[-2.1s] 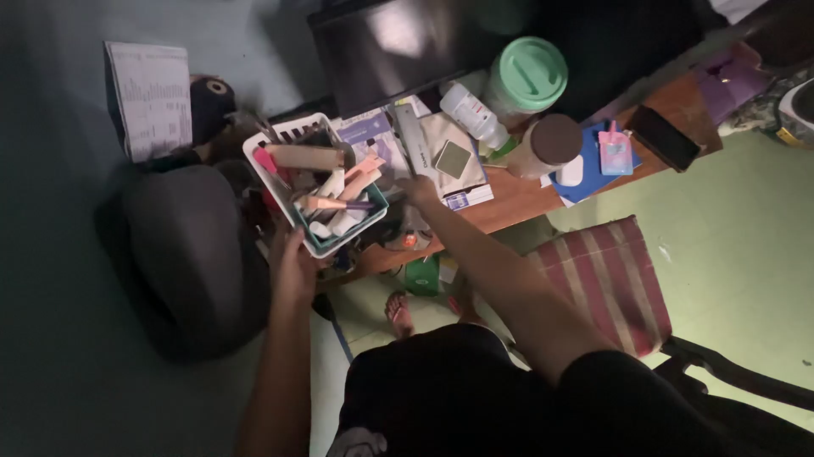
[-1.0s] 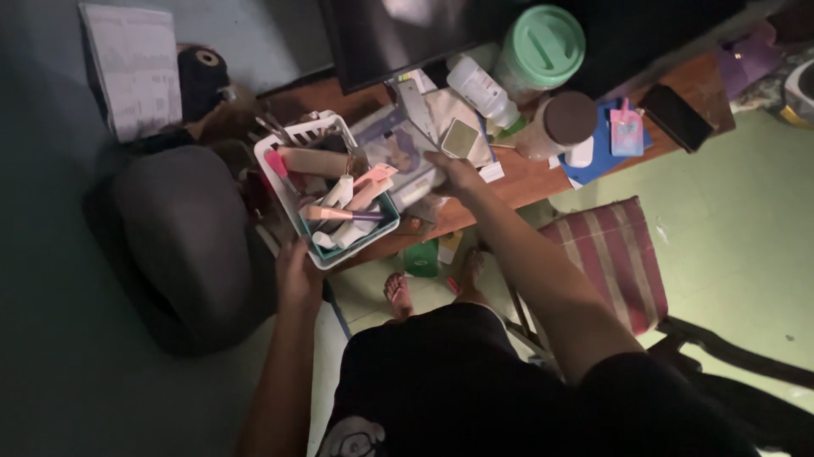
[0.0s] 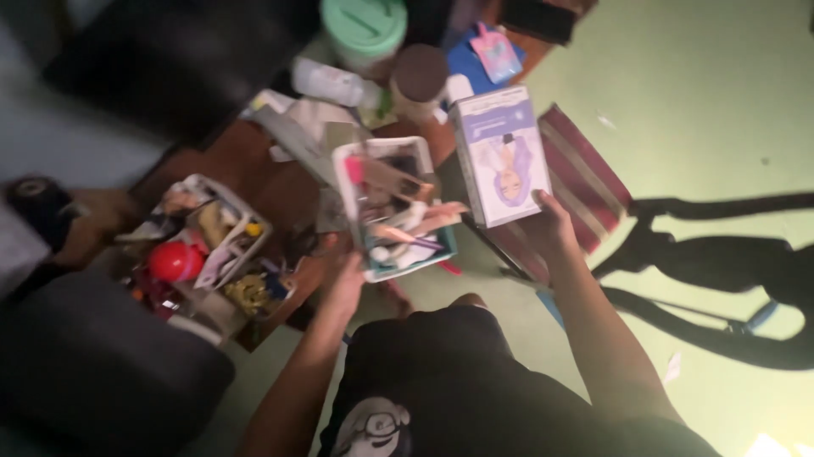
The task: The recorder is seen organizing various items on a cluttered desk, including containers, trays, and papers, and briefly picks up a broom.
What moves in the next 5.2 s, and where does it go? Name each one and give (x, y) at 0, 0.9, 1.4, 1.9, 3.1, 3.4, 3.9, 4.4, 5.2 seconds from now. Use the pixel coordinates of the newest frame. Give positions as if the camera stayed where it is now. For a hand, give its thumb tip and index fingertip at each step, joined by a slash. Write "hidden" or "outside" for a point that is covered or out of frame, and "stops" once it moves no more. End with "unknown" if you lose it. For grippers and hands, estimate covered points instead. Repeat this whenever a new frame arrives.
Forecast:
white basket of makeup brushes: (396, 207) (581, 229) (588, 220) (571, 182) stops
purple illustrated box: (504, 155) (624, 239) (630, 249) (635, 213) (626, 237) stops
jar with brown lid: (418, 81) (418, 81) (418, 81) (418, 81) (485, 95) (500, 125) (545, 178) (603, 193) (642, 239)
container with mint green lid: (364, 25) (364, 25) (364, 25) (364, 25) (364, 25) (401, 18) (393, 15) (497, 95) (638, 158)
left hand: (358, 249)/(362, 232) (515, 244)/(514, 228) (529, 240)/(529, 235) (526, 224)/(517, 206) (414, 161)/(396, 135) (393, 51)/(379, 55) (385, 36)/(380, 40) (462, 125)/(447, 112) (592, 169)/(578, 159)
right hand: (542, 193)/(520, 180) (616, 275)/(603, 268) (628, 284)/(618, 283) (606, 221)/(603, 215) (481, 117)/(514, 47) (494, 144)/(533, 77) (540, 197)/(593, 144) (603, 200)/(671, 183) (643, 244)/(709, 235)

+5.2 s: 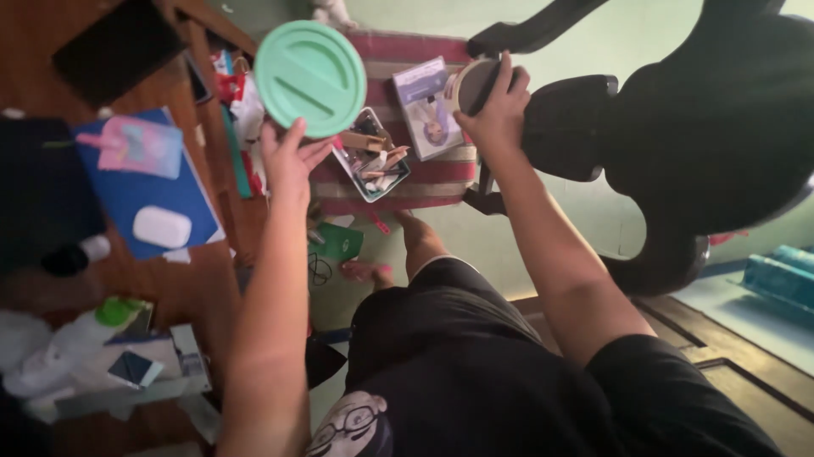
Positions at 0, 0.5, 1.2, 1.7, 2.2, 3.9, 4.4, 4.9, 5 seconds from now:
jar with brown lid: (473, 89) (508, 60) (492, 89) (445, 43) stops
container with mint green lid: (309, 81) (398, 63) (332, 19) stops
small white rounded case: (161, 227) (161, 227) (161, 227) (161, 227) (173, 163) hidden hidden hidden hidden
plastic bottle with green cap: (70, 345) (70, 345) (70, 345) (70, 345) (70, 345) (70, 345) (32, 248) (110, 299) (224, 249)
left hand: (299, 120)/(288, 111) (371, 83)/(361, 73) (373, 110)/(341, 94) (343, 209)/(322, 193) (277, 299)/(269, 289) (279, 224)/(272, 217) (267, 261)/(261, 250) (293, 281)/(291, 270) (307, 270)/(305, 258)
right hand: (456, 117)/(510, 50) (512, 91)/(500, 49) (466, 112)/(499, 53) (337, 201)/(308, 155) (207, 177)/(158, 156) outside (135, 185)/(85, 156) (260, 178)/(255, 190) (324, 185)/(324, 185)

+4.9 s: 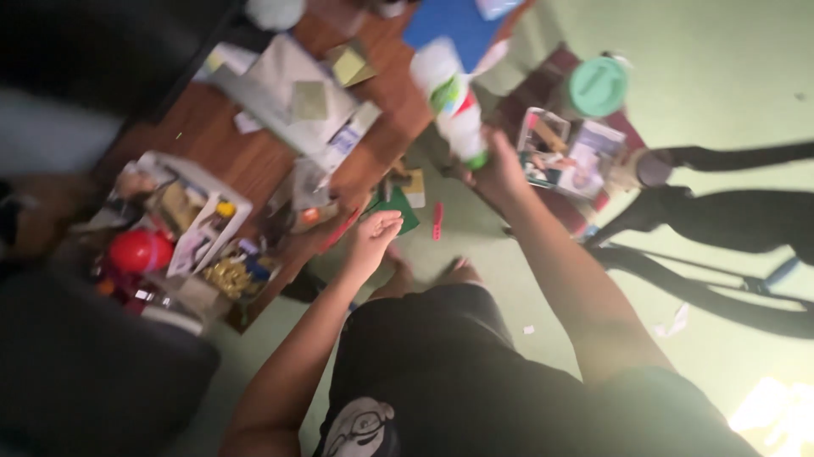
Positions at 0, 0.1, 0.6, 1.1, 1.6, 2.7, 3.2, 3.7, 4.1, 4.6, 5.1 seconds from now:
plastic bottle with green cap: (450, 102) (475, 150) (561, 325) (590, 344) hidden hidden hidden hidden hidden hidden hidden
small square mirror compact: (309, 100) (309, 100) (309, 100) (309, 100) (309, 100) (383, 101) hidden hidden hidden hidden hidden
yellow sticky note pad: (350, 63) (350, 63) (350, 63) (350, 63) (350, 63) (403, 62) (357, 131) (198, 194) (164, 210) (207, 190) (207, 190)
white organizer with red ball: (178, 222) (178, 222) (178, 222) (178, 222) (178, 222) (178, 222) (178, 222) (178, 222) (178, 222) (153, 212) (161, 210)
left hand: (398, 225)/(399, 216) (419, 225)/(420, 215) (496, 249)/(493, 233) (444, 191)/(436, 176) (360, 99)/(350, 86) (376, 104)/(377, 108) (362, 150)/(367, 151) (235, 228)/(222, 225) (218, 252)/(214, 250) (228, 242)/(232, 234) (217, 242)/(209, 238)
right hand: (495, 127)/(466, 131) (500, 174)/(485, 174) (558, 316)/(569, 321) (466, 198)/(468, 182) (404, 96)/(403, 71) (402, 101)/(416, 53) (368, 153)/(361, 101) (216, 193)/(187, 181) (183, 197)/(146, 200) (219, 200)/(214, 180) (225, 200)/(213, 182)

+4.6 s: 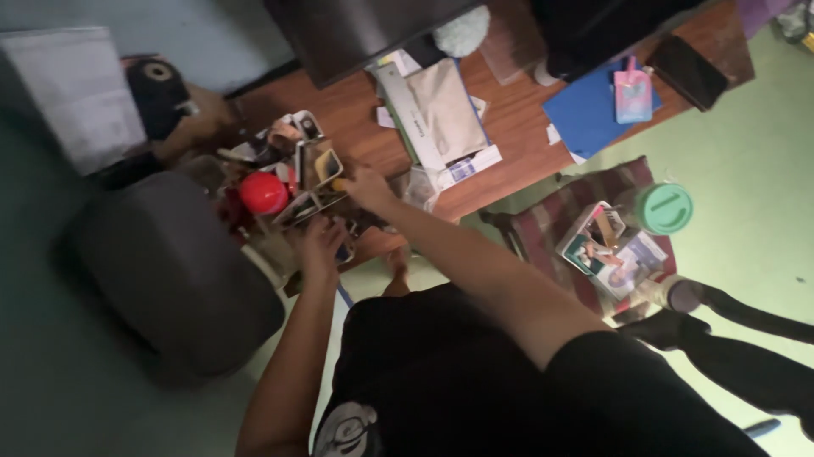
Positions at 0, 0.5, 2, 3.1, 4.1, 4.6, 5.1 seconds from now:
yellow sticky note pad: (326, 166) (326, 166) (626, 190) (653, 88) stops
white organizer with red ball: (293, 171) (299, 171) (599, 183) (615, 92) stops
tower-shaped glass bottle with orange label: (404, 219) (404, 219) (404, 219) (404, 219) (452, 90) (510, 52) (610, 107)
small clear plastic pouch: (420, 189) (420, 189) (420, 189) (491, 188) (489, 170) stops
gold ornament in small tub: (341, 248) (341, 248) (341, 248) (341, 248) (341, 248) (344, 204) (352, 199)
left hand: (321, 221)/(322, 212) (319, 218)/(308, 210) (550, 196)/(545, 170) (508, 186)/(505, 174) (408, 213)/(400, 201) (367, 219)/(355, 221) (364, 215)/(343, 206)
right hand: (337, 180)/(337, 160) (340, 182)/(334, 161) (628, 220)/(620, 196) (549, 198)/(551, 183) (466, 77)/(468, 63) (508, 64)/(547, 42) (375, 182)/(366, 170)

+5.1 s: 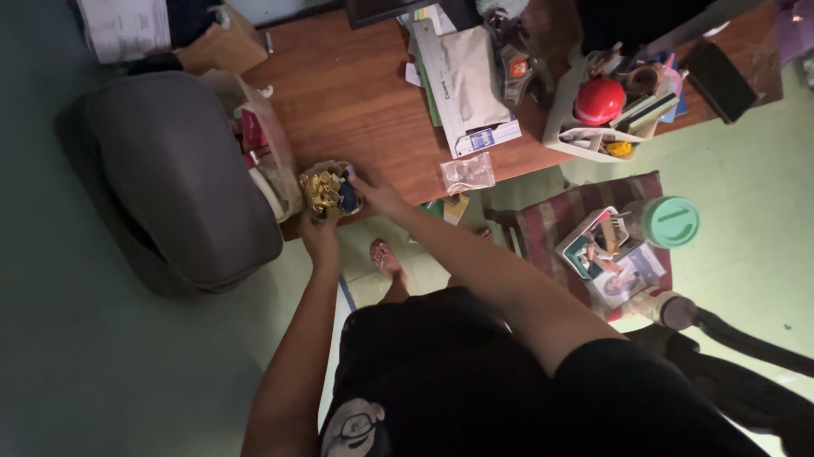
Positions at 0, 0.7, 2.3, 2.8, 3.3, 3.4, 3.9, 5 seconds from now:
gold ornament in small tub: (329, 190) (416, 178) hidden hidden hidden hidden hidden hidden
gray zippered bag: (178, 182) (178, 182) (178, 182) (178, 182) (178, 182) (178, 182) (178, 182) (256, 177)
clear plastic bin of toiletries: (258, 146) (258, 146) (258, 146) (258, 146) (258, 146) (258, 146) (258, 146) (328, 145)
left hand: (336, 210)/(316, 198) (413, 223)/(394, 196) (663, 265)/(657, 239) (655, 268)/(650, 245) (657, 255)/(653, 233) (651, 249)/(646, 227) (477, 220)/(465, 203) (304, 240)/(274, 237)
right hand: (350, 178)/(345, 164) (417, 179)/(442, 148) unknown

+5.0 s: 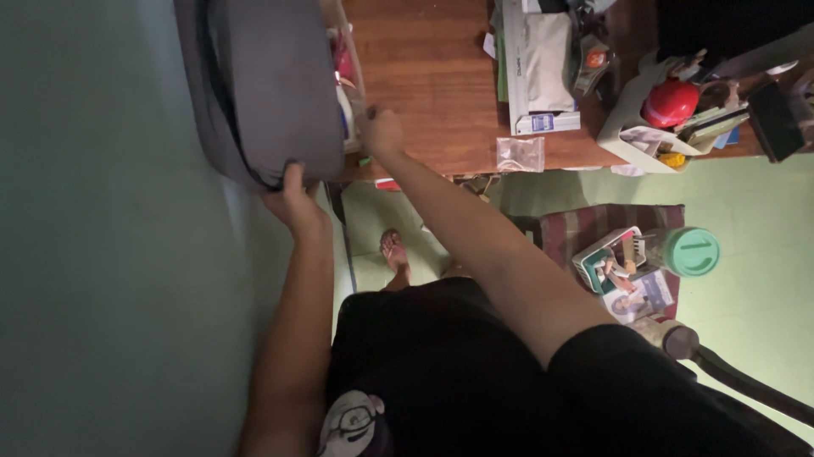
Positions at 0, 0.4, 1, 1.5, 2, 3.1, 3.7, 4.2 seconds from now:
gray zippered bag: (265, 89) (274, 87) (395, 74) (449, 61) (461, 46) (347, 54) (358, 144) (415, 154)
clear plastic bin of toiletries: (348, 83) (377, 94) (474, 108) (492, 112) (492, 112) (492, 112) (461, 95) (526, 150)
left hand: (298, 168)/(267, 159) (302, 173)/(255, 151) (362, 163)/(326, 119) (390, 143)/(345, 98) (413, 131)/(357, 88) (294, 107)/(262, 125) (318, 156)/(297, 168) (407, 171)/(395, 168)
right hand: (357, 117)/(366, 119) (398, 88)/(402, 96) (508, 110)/(513, 106) (388, 207)/(377, 186) (385, 195)/(379, 173) (485, 149)/(503, 141) (461, 169)/(450, 166) (536, 225)/(515, 223)

